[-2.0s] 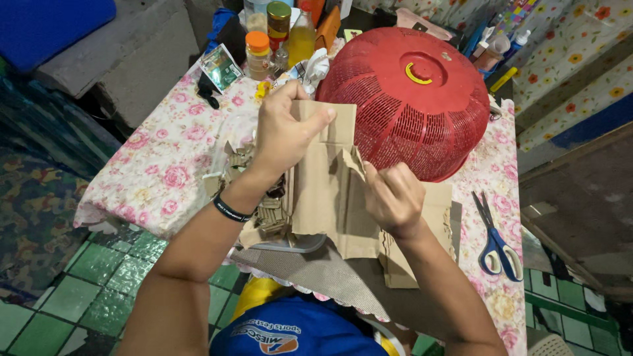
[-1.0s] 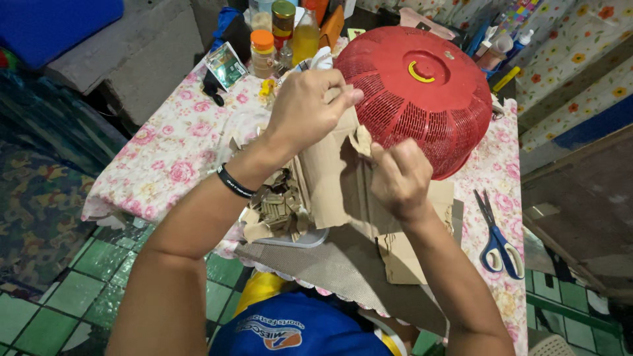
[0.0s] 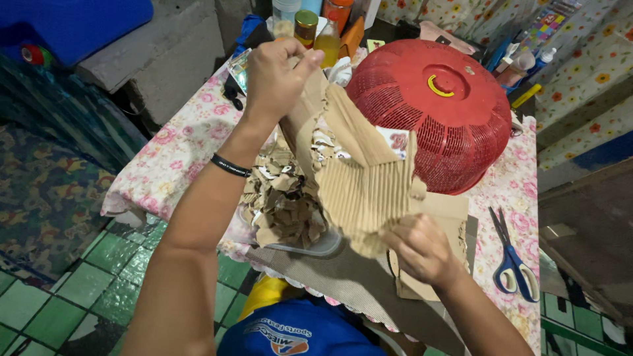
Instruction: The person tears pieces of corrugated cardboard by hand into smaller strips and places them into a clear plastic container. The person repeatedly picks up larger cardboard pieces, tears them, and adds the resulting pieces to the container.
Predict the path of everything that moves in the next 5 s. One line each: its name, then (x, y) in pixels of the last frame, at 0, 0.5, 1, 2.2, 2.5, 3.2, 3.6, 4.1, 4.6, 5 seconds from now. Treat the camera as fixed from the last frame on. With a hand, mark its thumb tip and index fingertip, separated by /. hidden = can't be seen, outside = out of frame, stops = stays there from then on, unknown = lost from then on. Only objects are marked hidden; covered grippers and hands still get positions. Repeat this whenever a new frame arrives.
brown corrugated cardboard sheet: (331, 124) (300, 78) (321, 134) (329, 189) (337, 205) (254, 118) (296, 197) (281, 181) (282, 165) (280, 151)
ragged corrugated cardboard layer: (366, 198) (425, 238) (420, 228) stops
white and brown cardboard liner strip: hidden hidden (375, 141) (359, 207) (366, 214) (383, 223) (383, 175) stops
left hand: (320, 53)/(308, 58) (267, 27)/(264, 23) (286, 128)/(279, 123) (321, 218)/(335, 192) (339, 180)/(353, 172) (257, 80)/(244, 70) (320, 172)/(308, 155) (313, 176)/(331, 142) (308, 173)/(325, 129) (295, 131)/(292, 116)
right hand: (392, 241)/(384, 228) (445, 286)/(445, 281) (396, 260)/(414, 223) (416, 206)/(408, 198) (400, 200)/(397, 198) (408, 238)/(418, 244) (372, 181)/(384, 147) (322, 176)/(317, 158) (325, 126)/(321, 130) (317, 152)/(305, 116)

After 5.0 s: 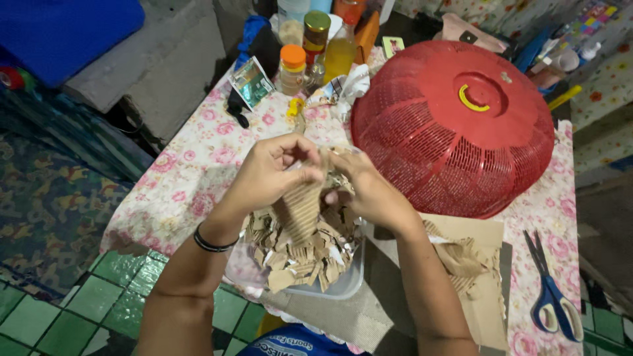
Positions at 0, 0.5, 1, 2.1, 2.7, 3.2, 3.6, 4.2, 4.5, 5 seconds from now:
brown corrugated cardboard sheet: (303, 203) (312, 171) (306, 177) (305, 191) (302, 196) (288, 207) stops
small corrugated cardboard scrap: hidden hidden hidden hidden (322, 182) (304, 169) (318, 158) (322, 181) (309, 167) (320, 170)
left hand: (318, 175)/(314, 156) (312, 143)/(306, 138) (323, 160)/(323, 162) (324, 162)/(327, 152) (319, 159)/(325, 160) (308, 144)/(308, 138) (320, 158)/(319, 151) (318, 162)/(322, 163) (308, 142)/(310, 145) (315, 162)/(317, 155)
right hand: (342, 191)/(329, 152) (326, 176)/(325, 171) (330, 174)/(338, 178) (341, 160)/(345, 152) (337, 189)/(350, 193) (326, 207)/(324, 178) (327, 162)/(331, 157) (333, 177)/(340, 181) (359, 169)/(373, 180) (327, 178)/(334, 166)

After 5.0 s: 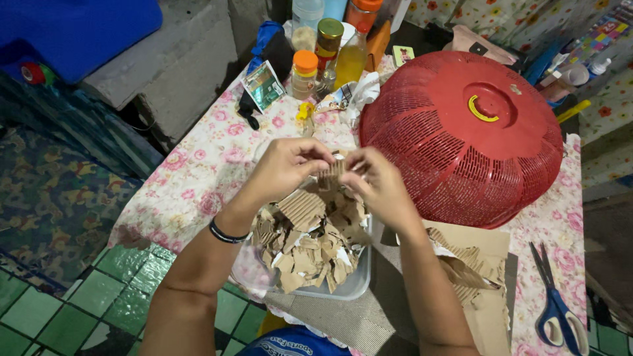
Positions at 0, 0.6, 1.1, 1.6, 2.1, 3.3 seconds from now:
brown corrugated cardboard sheet: (302, 209) (302, 209) (311, 201) (314, 201) (323, 210) (276, 153)
small corrugated cardboard scrap: (331, 174) (322, 162) hidden hidden hidden hidden
left hand: (327, 166)/(329, 159) (319, 146)/(303, 141) (329, 171)/(321, 158) (326, 161)/(331, 153) (336, 165)/(336, 169) (267, 101)/(272, 109)
right hand: (338, 183)/(345, 170) (350, 176)/(349, 182) (340, 173)/(344, 167) (338, 168)/(344, 162) (345, 177)/(348, 172) (321, 242)/(324, 238)

